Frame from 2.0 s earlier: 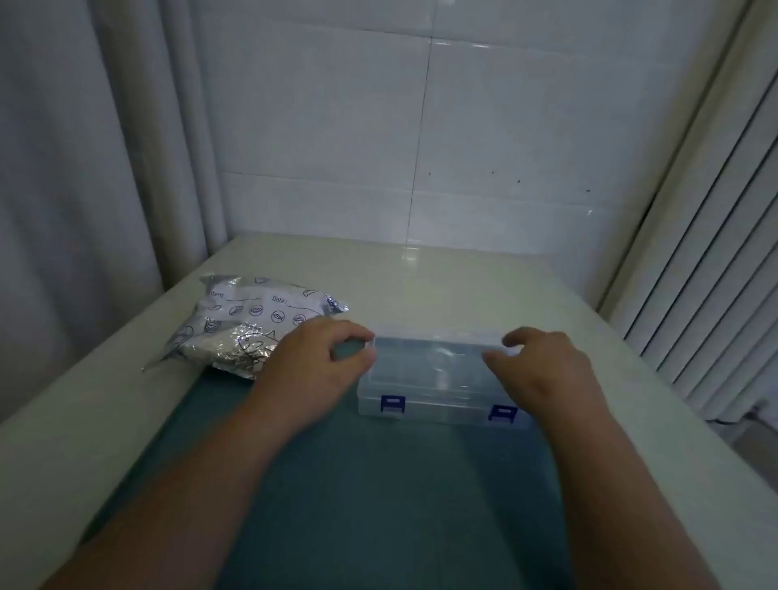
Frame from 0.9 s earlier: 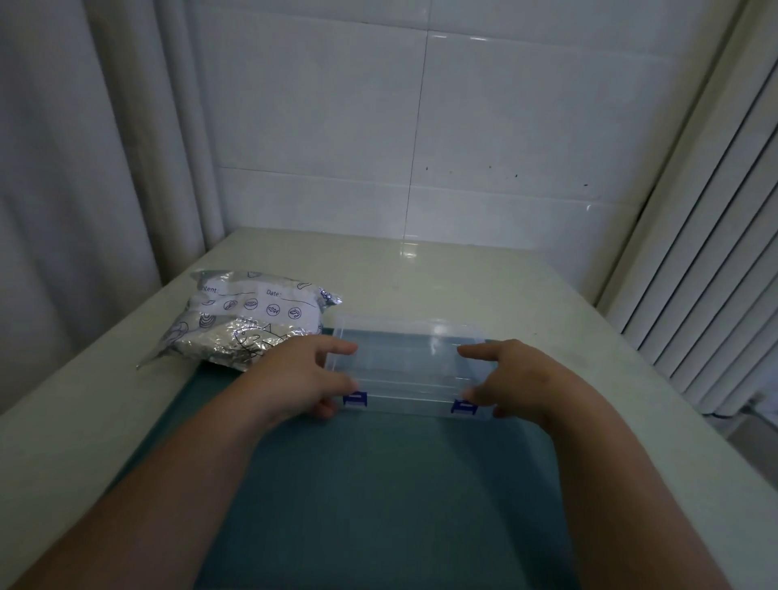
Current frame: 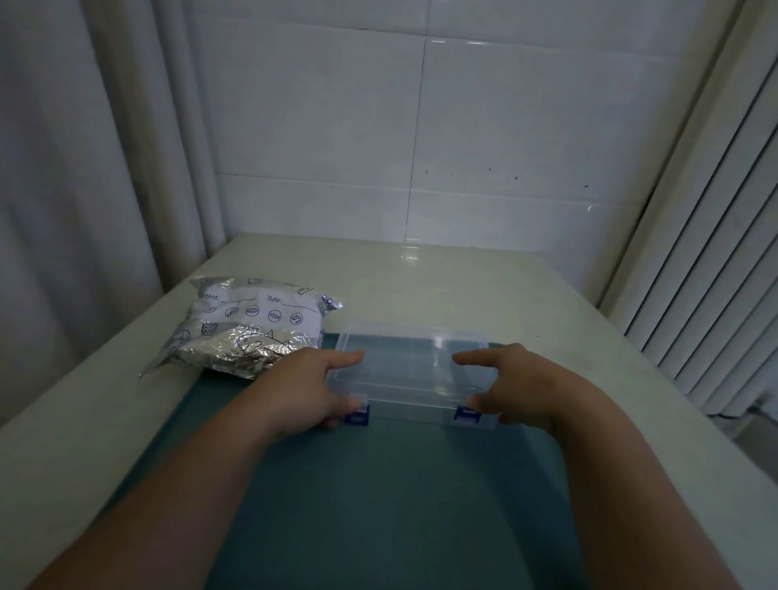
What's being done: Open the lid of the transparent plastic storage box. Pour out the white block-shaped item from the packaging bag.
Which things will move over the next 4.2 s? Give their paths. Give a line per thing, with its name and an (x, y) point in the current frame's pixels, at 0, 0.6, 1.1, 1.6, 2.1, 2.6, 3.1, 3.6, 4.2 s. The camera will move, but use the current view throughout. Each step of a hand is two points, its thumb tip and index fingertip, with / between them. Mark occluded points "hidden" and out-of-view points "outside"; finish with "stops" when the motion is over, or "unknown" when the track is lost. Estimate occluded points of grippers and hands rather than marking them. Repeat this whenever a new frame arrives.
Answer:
clear plastic storage box with blue latches: (412, 377) (414, 378) (413, 377) (412, 374) (415, 381) (424, 387) (428, 387) (419, 385) (442, 387)
left hand: (364, 400)/(367, 344) (364, 401)/(367, 346) (366, 403)/(368, 347) (354, 386)/(357, 339) (350, 384)/(361, 347) (359, 328)/(364, 315) (340, 341)/(347, 287) (354, 368)/(367, 346) (324, 328)/(325, 308)
right hand: (463, 399)/(448, 352) (464, 400)/(445, 352) (462, 395)/(449, 360) (466, 409)/(449, 350) (463, 348)/(477, 357) (495, 299)/(497, 334) (512, 313)/(536, 275) (458, 367)/(452, 358) (470, 366)/(457, 361)

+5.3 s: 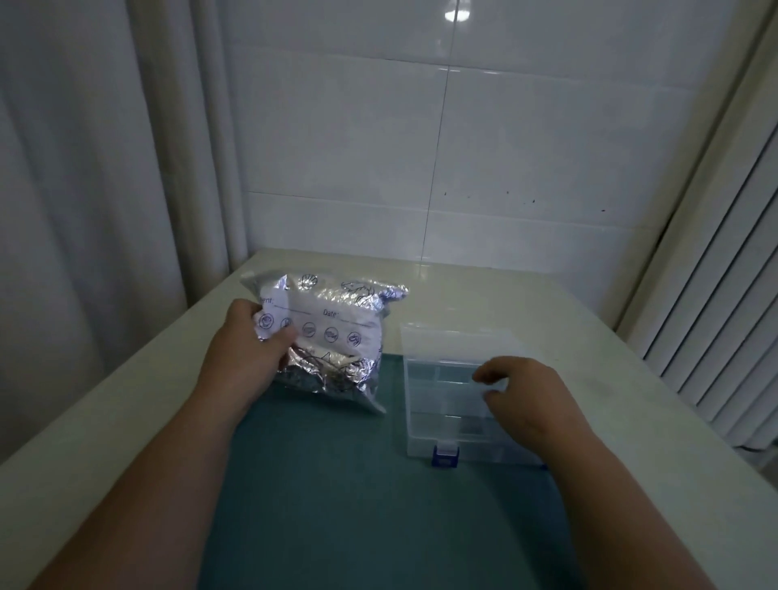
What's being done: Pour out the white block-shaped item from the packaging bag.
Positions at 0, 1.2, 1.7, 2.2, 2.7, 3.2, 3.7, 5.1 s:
silver foil zip bag: (326, 337) (421, 319) (429, 324) (428, 345) (461, 338) (389, 323) (390, 320) (323, 342)
left hand: (294, 322)/(272, 315) (337, 307)/(348, 277) (350, 333)/(343, 333) (365, 349)/(382, 330) (391, 366)/(392, 360) (293, 295)/(299, 296) (288, 295)/(291, 292) (296, 302)/(307, 322)
right hand: (493, 389)/(473, 372) (495, 328)/(497, 321) (503, 333)/(502, 323) (454, 358)/(446, 343) (404, 360)/(405, 361) (484, 335)/(483, 335) (463, 347)/(493, 299) (368, 345)/(384, 296)

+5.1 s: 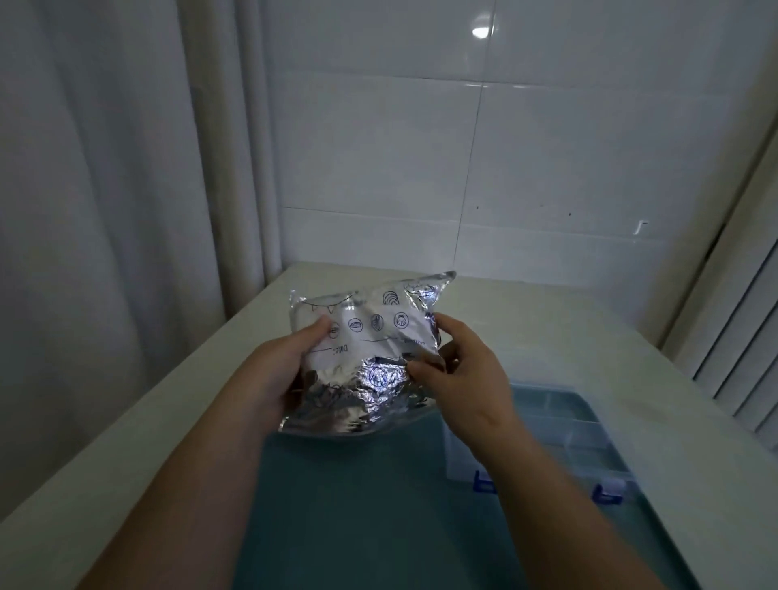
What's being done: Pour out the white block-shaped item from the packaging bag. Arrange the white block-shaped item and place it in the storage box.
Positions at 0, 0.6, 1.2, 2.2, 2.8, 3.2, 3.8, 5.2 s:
silver foil zip bag: (365, 359) (361, 368) (368, 372) (370, 332) (366, 341) (366, 346) (336, 353) (336, 353)
stack of white cotton pads: hidden hidden (386, 471) (432, 491) (432, 491) (432, 491) (432, 491) (422, 456)
single white cotton pad: hidden hidden hidden hidden (329, 545) (329, 545) (329, 545) (342, 508)
loose pile of white cotton pads: hidden hidden hidden (347, 430) (326, 432) (294, 445) stops
left hand: (337, 317)/(346, 337) (320, 303)/(330, 312) (334, 320)/(332, 309) (332, 346)/(330, 335) (323, 339)/(311, 332) (321, 340)/(304, 327) (385, 385)/(379, 386) (351, 494)/(340, 483)
right hand: (408, 362)/(423, 313) (391, 344)/(422, 315) (415, 333)/(411, 336) (418, 343)/(421, 346) (434, 361)/(432, 340) (425, 364)/(429, 355) (432, 449)/(433, 438) (407, 468)/(420, 442)

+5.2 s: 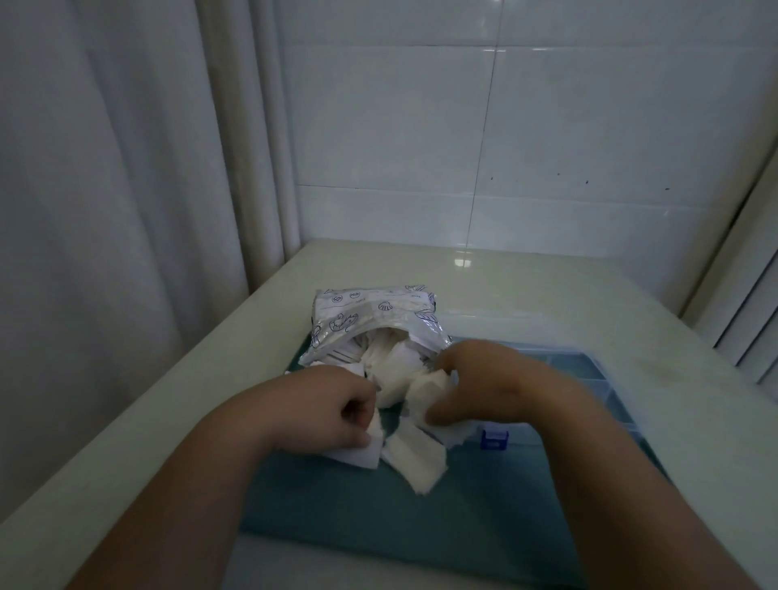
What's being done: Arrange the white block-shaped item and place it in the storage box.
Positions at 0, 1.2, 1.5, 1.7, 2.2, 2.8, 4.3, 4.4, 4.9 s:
stack of white cotton pads: (434, 404) (471, 313) (461, 319) (461, 323) (461, 322) (496, 324) (484, 342) (478, 344) (459, 351)
single white cotton pad: (362, 448) (431, 322) (431, 322) hidden hidden hidden hidden hidden hidden
stack of white cotton pads: (396, 372) (396, 372) (396, 372) (396, 372) (396, 372) (444, 418) (415, 415) stops
left hand: (369, 436)/(360, 426) (425, 302)/(425, 309) (431, 313)/(435, 311) (429, 319)/(441, 311) (441, 327)/(443, 315) (462, 380)/(466, 377) (404, 367)/(416, 372) (422, 353)/(428, 357) (454, 372)/(459, 312)
right hand: (420, 414)/(432, 392) (463, 319)/(466, 298) (460, 322)/(460, 313) (468, 326)/(460, 314) (464, 323)/(473, 309) (502, 323)/(512, 306) (490, 337)/(490, 314) (484, 345)/(480, 316) (472, 370)/(480, 343)

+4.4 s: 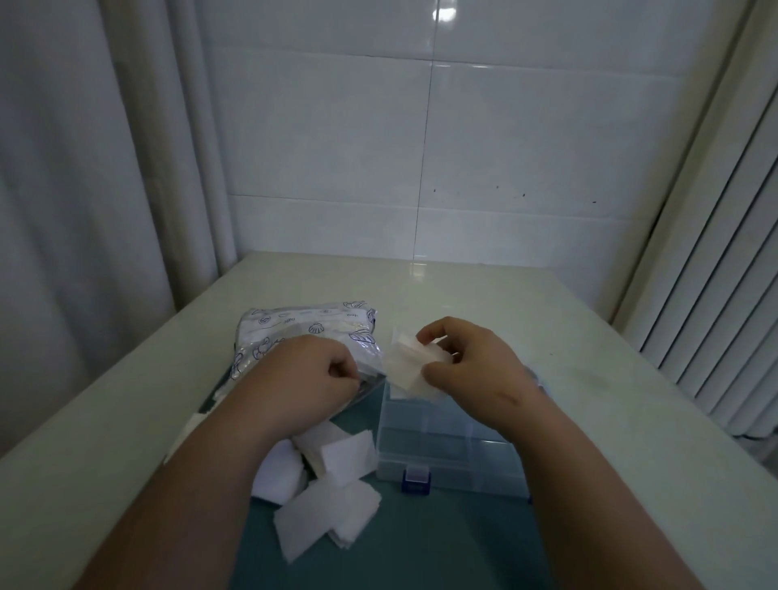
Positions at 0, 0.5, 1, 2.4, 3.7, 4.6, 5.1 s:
stack of white cotton pads: (415, 365) (394, 374) (384, 367) (392, 382) (391, 382) (398, 395) (409, 357)
left hand: (355, 379)/(360, 383) (388, 398)/(394, 331) (374, 382)/(384, 350) (383, 393)/(380, 374) (362, 377)/(393, 363) (365, 355)/(365, 381) (388, 337)/(396, 338)
right hand: (420, 366)/(415, 335) (408, 394)/(415, 365) (396, 380)/(400, 353) (404, 359)/(398, 377) (399, 389)/(404, 346) (390, 395)/(393, 363) (412, 349)/(435, 335)

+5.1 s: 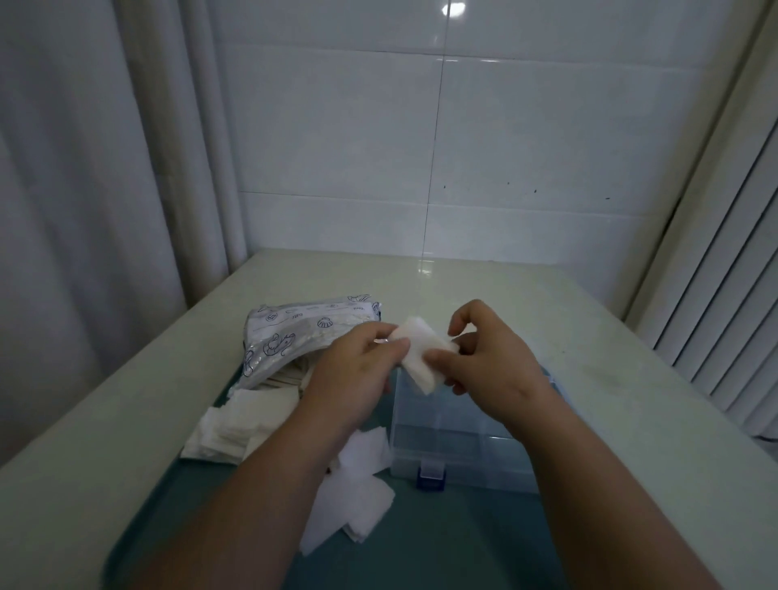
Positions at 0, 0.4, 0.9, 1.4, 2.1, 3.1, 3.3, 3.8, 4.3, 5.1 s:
stack of white cotton pads: (422, 353) (421, 351) (420, 384) (422, 400) (424, 404) hidden hidden hidden hidden (418, 397)
stack of white cotton pads: (366, 450) (366, 450) (366, 450) (366, 450) (366, 450) (366, 450) (331, 466) (341, 418) (311, 373) (313, 375)
left hand: (401, 333)/(409, 334) (408, 339)/(401, 343) (413, 376)/(416, 356) (403, 377)/(412, 382) (408, 386)/(404, 403) (321, 417)/(355, 413) (320, 451)/(356, 430) (338, 396)/(353, 378) (318, 359)/(319, 339) (320, 361)/(324, 341)
right hand: (425, 345)/(448, 331) (437, 346)/(442, 347) (428, 384)/(423, 382) (419, 395)/(420, 380) (433, 387)/(431, 390) (359, 450)/(339, 419) (361, 468)/(342, 431) (380, 392)/(374, 389) (356, 444)/(331, 433) (342, 529)/(323, 458)

